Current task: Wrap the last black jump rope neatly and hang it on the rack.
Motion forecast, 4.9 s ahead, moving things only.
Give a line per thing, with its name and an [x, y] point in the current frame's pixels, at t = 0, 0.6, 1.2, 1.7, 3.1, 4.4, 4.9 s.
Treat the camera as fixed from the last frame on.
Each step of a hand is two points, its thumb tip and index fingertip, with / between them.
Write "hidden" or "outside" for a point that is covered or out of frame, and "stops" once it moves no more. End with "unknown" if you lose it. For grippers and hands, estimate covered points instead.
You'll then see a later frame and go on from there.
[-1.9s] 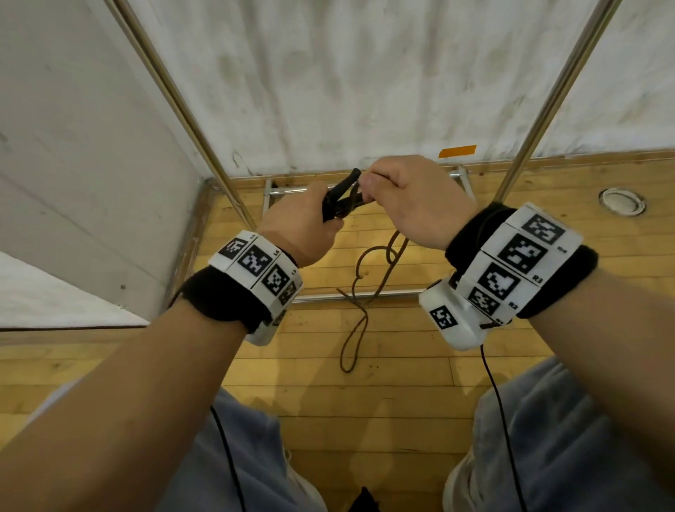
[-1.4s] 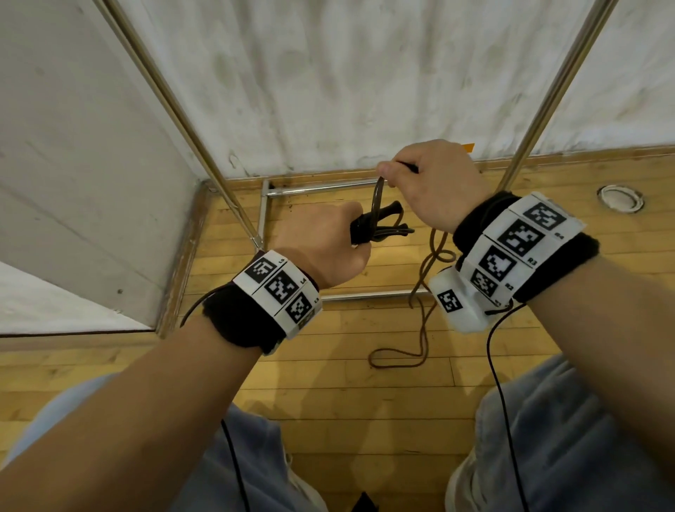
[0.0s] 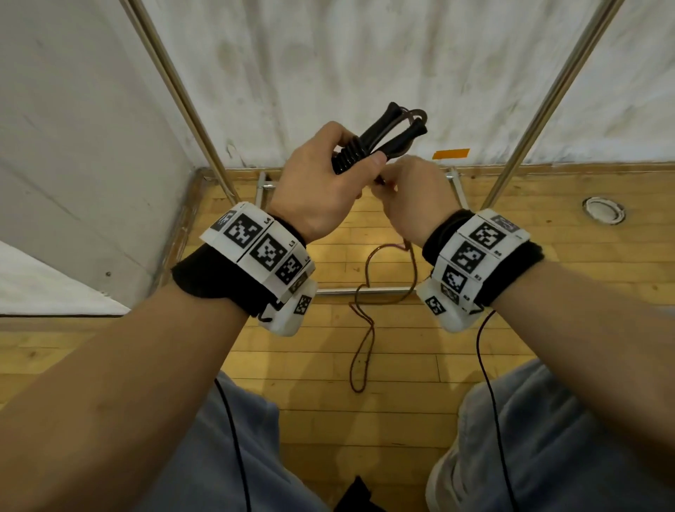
black jump rope: [356, 151] [324, 122] [290, 134] [306, 162] [384, 210] [310, 138] [305, 133]
left hand: [377, 148]/[360, 153] [348, 115]/[331, 121] [315, 135]/[300, 123] [321, 170]/[299, 152] [401, 218]/[381, 194] [308, 106]/[318, 133] [312, 117]/[312, 125]
right hand: [376, 179]/[372, 186] [339, 196]/[336, 210] [341, 172]/[378, 205] [351, 173]/[377, 211] [382, 174]/[390, 196] [347, 189]/[355, 190] [384, 152]/[373, 174]

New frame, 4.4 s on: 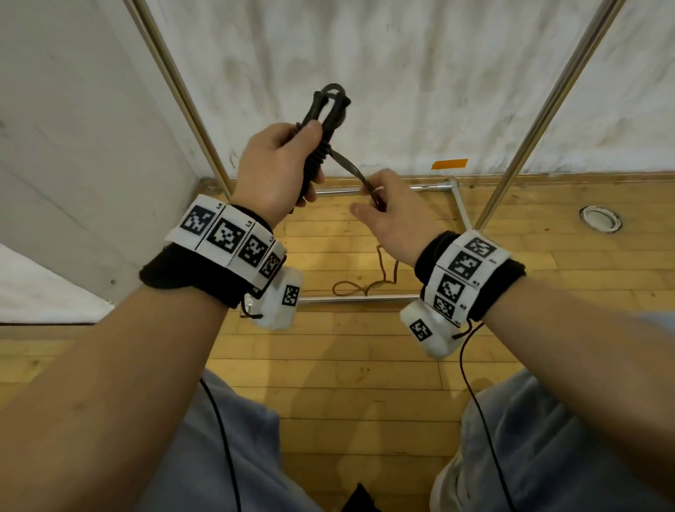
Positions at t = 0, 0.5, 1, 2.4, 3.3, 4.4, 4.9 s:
black jump rope: [316, 151] [311, 146] [298, 145] [373, 225] [335, 162] [316, 170] [339, 206]
left hand: [315, 120]/[324, 146] [318, 131]/[318, 138] [311, 136]/[307, 135] [395, 238]/[368, 232] [360, 156]/[348, 146] [336, 168]/[322, 151] [346, 213]/[332, 202]
right hand: [351, 199]/[359, 199] [386, 164]/[376, 185] [359, 181]/[383, 214] [374, 167]/[393, 200] [365, 181]/[353, 189] [365, 189]/[365, 224] [358, 204]/[385, 237]

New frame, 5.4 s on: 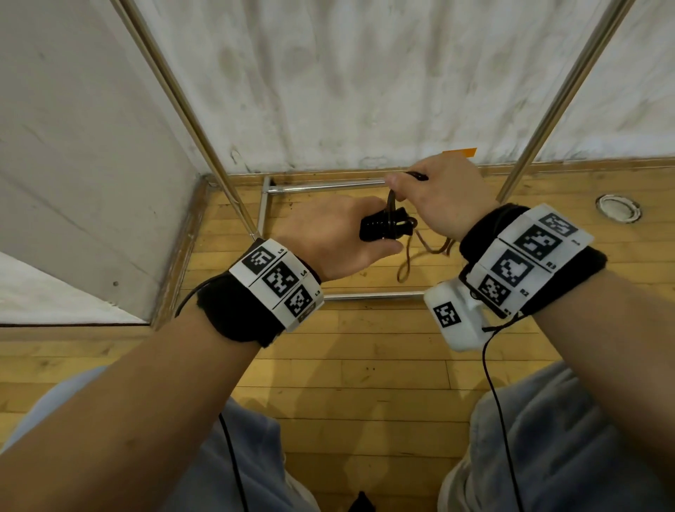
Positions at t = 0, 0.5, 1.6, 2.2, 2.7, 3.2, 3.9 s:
black jump rope: [376, 226] [375, 202] [335, 162] [324, 187] [369, 228] [369, 202] [346, 181]
left hand: [400, 240]/[388, 222] [399, 209]/[384, 198] [359, 153]/[356, 158] [336, 190]/[323, 172] [386, 240]/[385, 226] [404, 209]/[379, 205] [369, 177]/[343, 173]
right hand: [387, 168]/[401, 199] [391, 187]/[390, 196] [361, 194]/[353, 205] [361, 200]/[389, 229] [382, 166]/[394, 199] [377, 156]/[378, 192] [357, 203]/[356, 218]

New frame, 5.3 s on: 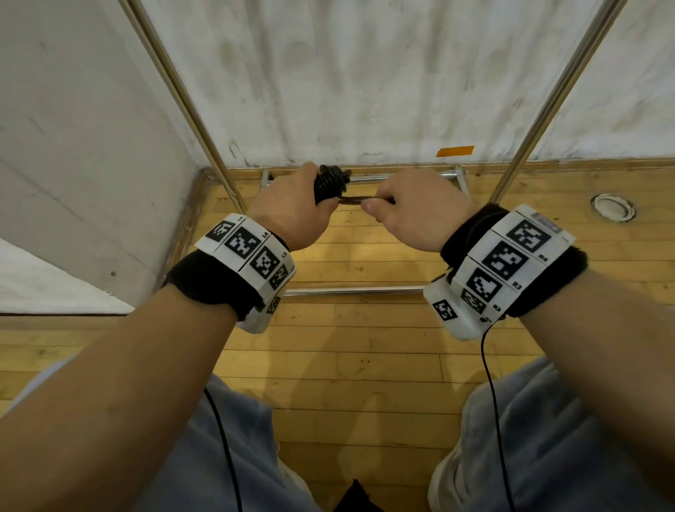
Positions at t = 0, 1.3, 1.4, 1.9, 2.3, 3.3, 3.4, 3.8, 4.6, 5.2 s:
black jump rope: [327, 185] [354, 180] [349, 175] [330, 159] [333, 166] [344, 176] [345, 179] [339, 180] [345, 157] [345, 160]
left hand: [333, 194]/[317, 182] [384, 184]/[360, 191] [379, 177]/[355, 185] [357, 151]/[331, 169] [348, 162]/[318, 172] [366, 193]/[356, 188] [359, 179]/[356, 181] [363, 185]/[366, 182] [348, 163]/[347, 159] [353, 154]/[365, 157]
right hand: [362, 197]/[389, 225] [371, 154]/[379, 180] [373, 145]/[386, 175] [354, 191]/[343, 205] [349, 204]/[343, 215] [349, 165]/[364, 203] [357, 157]/[374, 199] [358, 152]/[375, 198] [360, 152]/[367, 189] [355, 125]/[372, 178]

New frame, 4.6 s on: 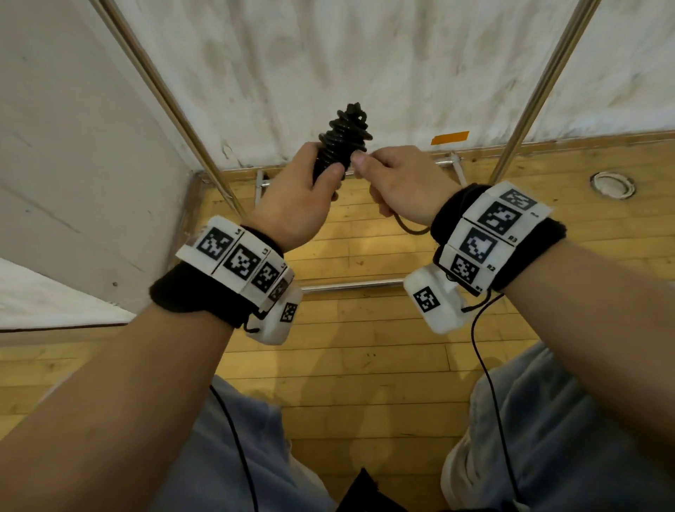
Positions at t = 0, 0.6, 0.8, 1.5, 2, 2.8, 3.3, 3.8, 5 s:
black jump rope: [335, 154] [336, 157] [334, 156] [329, 153] [333, 155] [333, 151] [330, 148] [324, 143] [330, 155]
left hand: [338, 160]/[338, 156] [342, 150]/[356, 152] [345, 152]/[344, 156] [357, 159]/[351, 156] [353, 149]/[332, 150] [358, 158]/[332, 143] [349, 152]/[320, 135] [327, 149]/[315, 134] [349, 161]/[331, 144]
right hand: [350, 148]/[360, 184] [342, 121]/[364, 174] [343, 124]/[359, 182] [333, 134]/[344, 190] [343, 119]/[340, 182] [338, 127]/[353, 172] [327, 136]/[333, 162] [354, 159]/[356, 148] [354, 151]/[347, 137]

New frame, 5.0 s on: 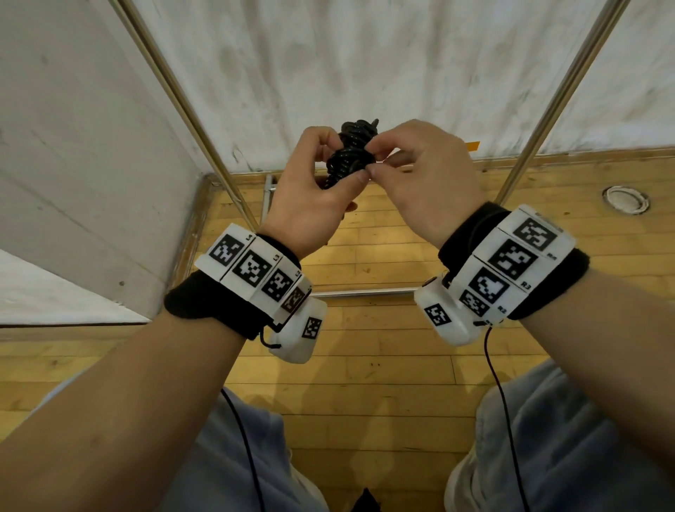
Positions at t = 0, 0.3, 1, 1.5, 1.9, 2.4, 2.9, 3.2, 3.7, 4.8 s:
black jump rope: [345, 164] [351, 175] [353, 190] [355, 188] [354, 196] [349, 176] [360, 161] [341, 180] [347, 156] [336, 181]
left hand: [364, 170]/[346, 152] [365, 180]/[358, 157] [359, 194]/[368, 180] [360, 187]/[368, 179] [362, 194]/[370, 188] [351, 167]/[356, 162] [357, 146]/[356, 162] [334, 135]/[358, 156] [366, 138]/[363, 139] [367, 161]/[358, 153]
right hand: [369, 160]/[362, 145] [374, 176]/[375, 175] [363, 198]/[371, 187] [373, 190]/[363, 187] [370, 203]/[376, 199] [355, 189]/[359, 173] [363, 172]/[372, 173] [361, 171]/[360, 171] [390, 154]/[386, 169] [386, 149]/[377, 160]

